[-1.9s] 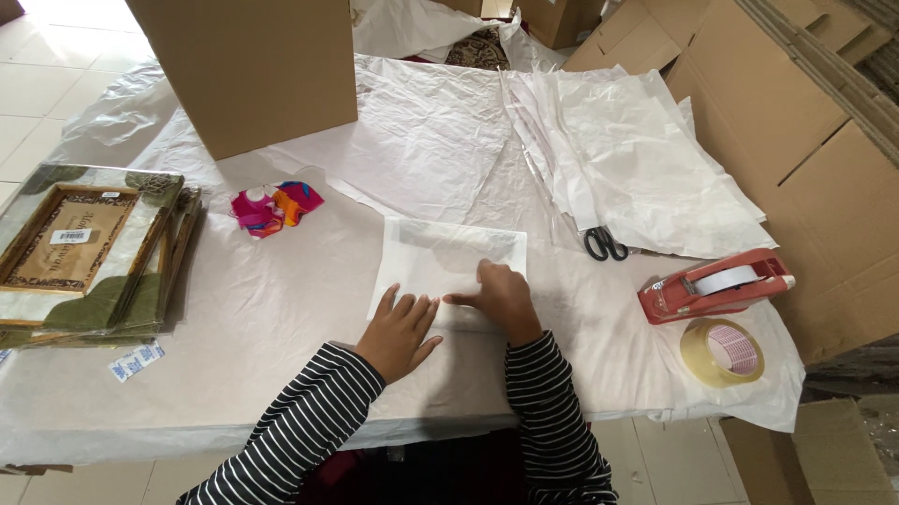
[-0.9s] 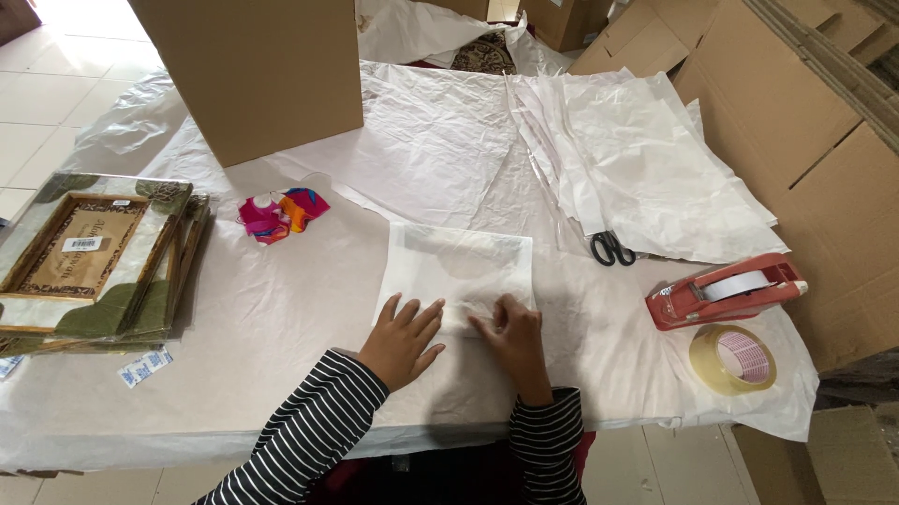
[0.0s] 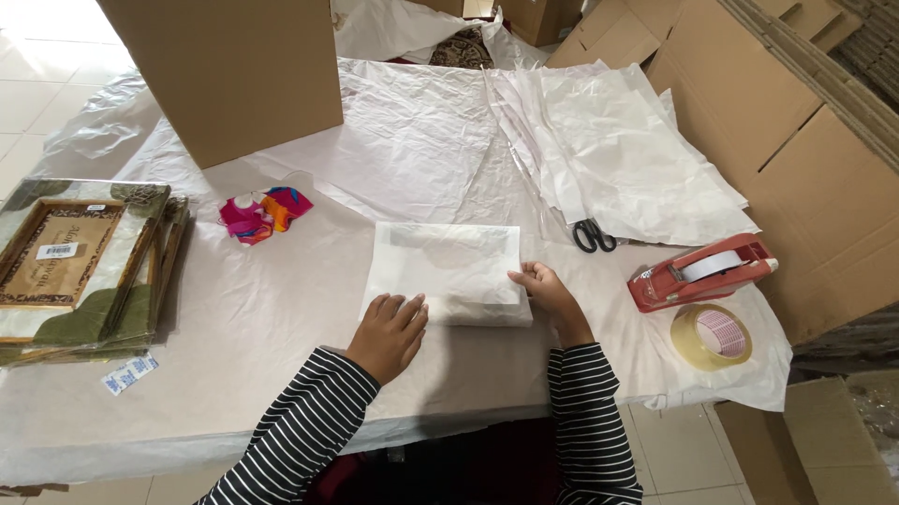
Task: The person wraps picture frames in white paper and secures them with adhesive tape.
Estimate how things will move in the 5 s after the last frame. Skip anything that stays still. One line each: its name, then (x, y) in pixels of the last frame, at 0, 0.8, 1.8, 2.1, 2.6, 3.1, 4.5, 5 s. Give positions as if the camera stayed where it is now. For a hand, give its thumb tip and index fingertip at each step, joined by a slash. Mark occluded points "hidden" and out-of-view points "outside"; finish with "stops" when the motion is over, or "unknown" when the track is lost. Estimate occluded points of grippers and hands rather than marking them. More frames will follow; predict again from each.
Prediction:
picture frame wrapped in white paper: (447, 274) (472, 235) (452, 114) (478, 122) (478, 134) (483, 132) (495, 124) (466, 113)
left hand: (424, 330)/(427, 310) (421, 331)/(420, 303) (415, 326)/(411, 309) (421, 329)/(416, 302) (438, 247)/(428, 203) (443, 227)/(451, 223) (416, 200)/(415, 184) (415, 202)/(413, 195)
right hand: (509, 273)/(514, 269) (546, 233)/(549, 223) (493, 132)/(503, 137) (510, 145)/(523, 149) (508, 149)/(522, 153) (513, 150)/(527, 155) (520, 152)/(530, 160) (491, 129)/(503, 137)

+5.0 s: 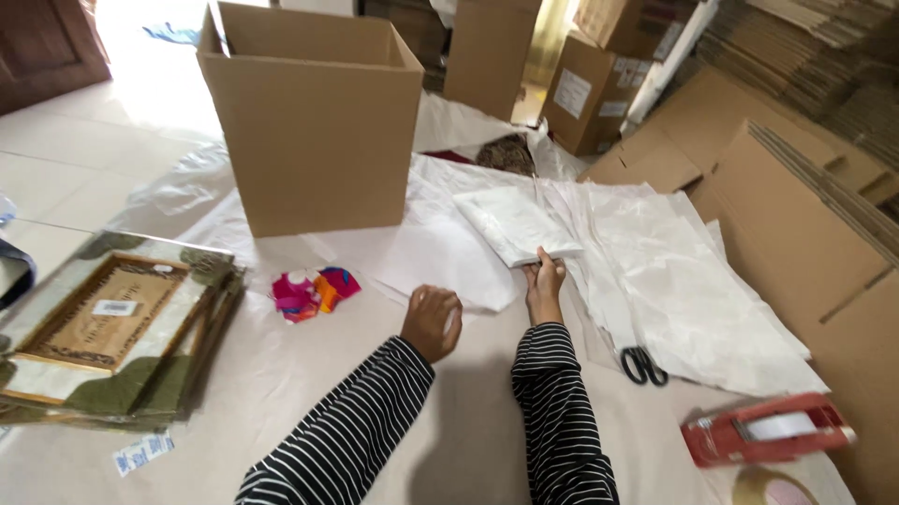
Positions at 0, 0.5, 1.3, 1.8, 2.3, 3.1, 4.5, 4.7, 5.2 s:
picture frame wrapped in white paper: (515, 224) (499, 215) (496, 226) stops
thin white wrapping paper sheet: (440, 252) (434, 268) (432, 275) (439, 286) (451, 296) (464, 357) (525, 327) (516, 326) (495, 341)
left hand: (461, 311)/(460, 304) (449, 316)/(460, 308) (428, 309)/(435, 289) (373, 286)/(365, 235) (371, 280)/(368, 228) (388, 220)/(366, 215) (507, 329)/(510, 300) (493, 296)/(480, 275) (450, 384)/(438, 333)
right hand: (539, 243)/(549, 251) (508, 240)/(516, 239) (476, 331)/(476, 303) (508, 322)/(488, 304) (518, 341)/(500, 327) (515, 504)/(523, 504) (496, 495)/(489, 462) (501, 500)/(495, 452) (488, 488)/(494, 454)

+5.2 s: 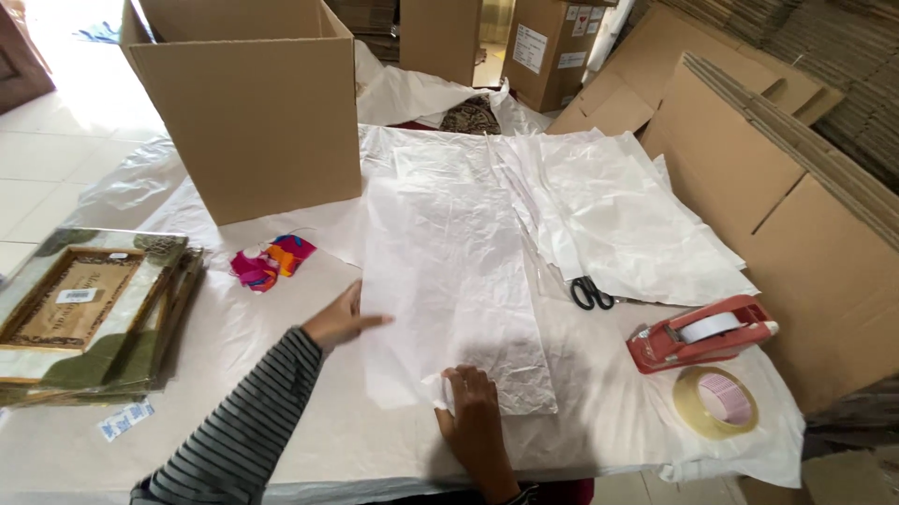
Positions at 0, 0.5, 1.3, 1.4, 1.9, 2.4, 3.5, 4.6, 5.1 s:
thin white wrapping paper sheet: (452, 288) (449, 299) (451, 295) (448, 295) (448, 293) (452, 288) (446, 307) (458, 309) (456, 312)
green and white picture frame in plastic: (74, 303) (74, 303) (81, 300) (80, 299) (81, 295) (115, 309) (446, 290) (453, 299) (451, 299)
left hand: (391, 318)/(382, 278) (332, 334)/(320, 311) outside outside (15, 369)/outside (23, 381)/outside (387, 280)/(370, 268) (413, 306)/(406, 285) (410, 307)/(402, 289)
right hand: (441, 407)/(443, 376) (437, 412)/(441, 376) (439, 405)/(445, 376) (441, 406)/(444, 373) (439, 406)/(446, 368) (461, 363)/(449, 365) (427, 412)/(419, 396) (424, 419)/(418, 408) (416, 420)/(422, 425)

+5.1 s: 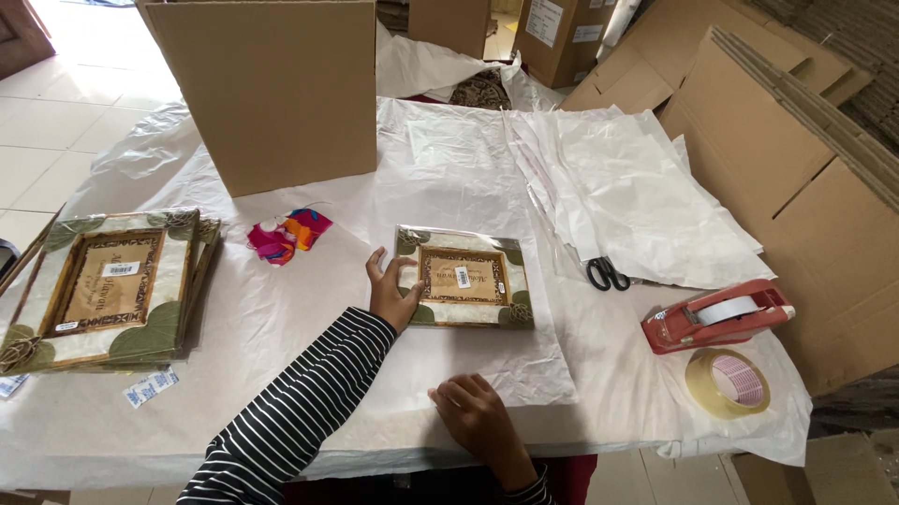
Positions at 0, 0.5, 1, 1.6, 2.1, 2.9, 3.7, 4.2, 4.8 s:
thin white wrapping paper sheet: (471, 290) (456, 326) (442, 321) (442, 321) (442, 321) (442, 321) (441, 310) stops
green and white picture frame in plastic: (462, 278) (451, 304) (445, 307) stops
left hand: (422, 284)/(414, 266) (402, 318)/(395, 300) (399, 314)/(388, 295) (419, 328)/(406, 287) (438, 319)/(427, 284) (524, 279)/(534, 263) (513, 264)/(516, 273) (491, 254)/(512, 262) (504, 235)/(505, 238)
right hand: (431, 396)/(437, 401) (432, 451)/(434, 449) (501, 392)/(522, 357) (505, 374)/(515, 339) (505, 375)/(520, 338) (524, 361)/(562, 346) (531, 372)/(533, 339) stops

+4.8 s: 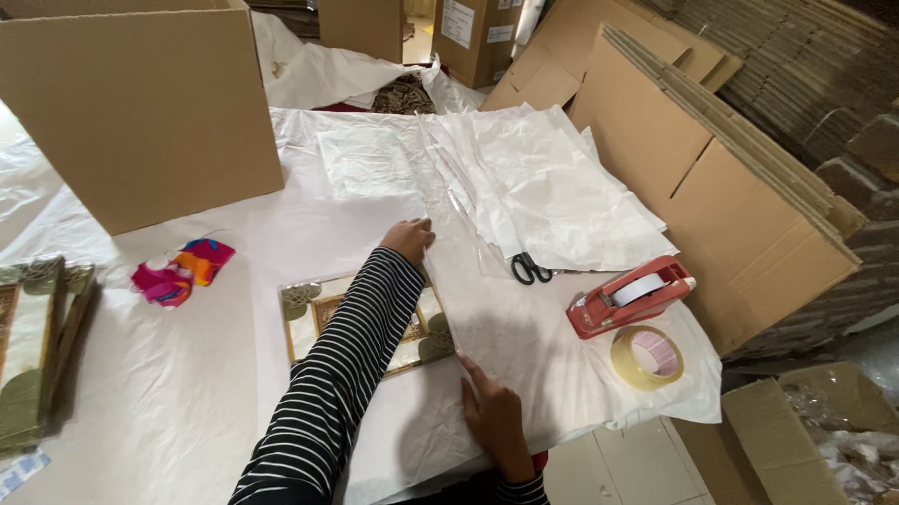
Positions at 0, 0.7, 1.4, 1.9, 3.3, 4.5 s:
left hand: (427, 243)/(428, 247) (404, 238)/(410, 225) (385, 233)/(398, 204) (388, 231)/(393, 203) (429, 319)/(421, 283) (415, 343)/(408, 302)
right hand: (463, 383)/(461, 353) (468, 386)/(461, 358) (468, 390)/(462, 360) (477, 396)/(472, 359) (467, 433)/(473, 379) (423, 286)/(414, 272)

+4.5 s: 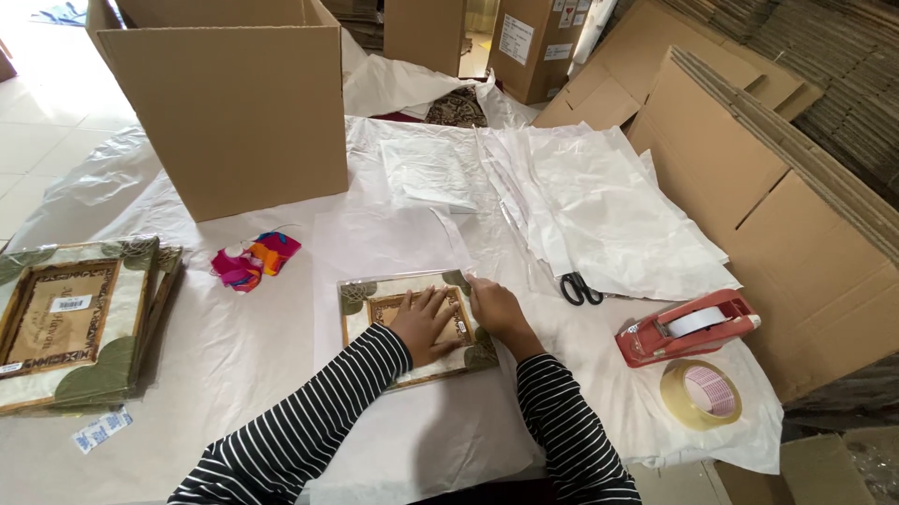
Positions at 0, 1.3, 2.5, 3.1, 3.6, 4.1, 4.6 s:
left hand: (462, 345)/(457, 305) (472, 300)/(489, 290) (474, 307)/(476, 285) (473, 304)/(477, 283) (473, 304)/(478, 275) (468, 307)/(472, 280) (475, 302)/(475, 281)
right hand: (473, 291)/(465, 277) (488, 340)/(487, 325) (506, 374)/(504, 355) (509, 364)/(510, 357) (485, 313)/(488, 305) (479, 290)/(481, 288) (484, 314)/(485, 314)

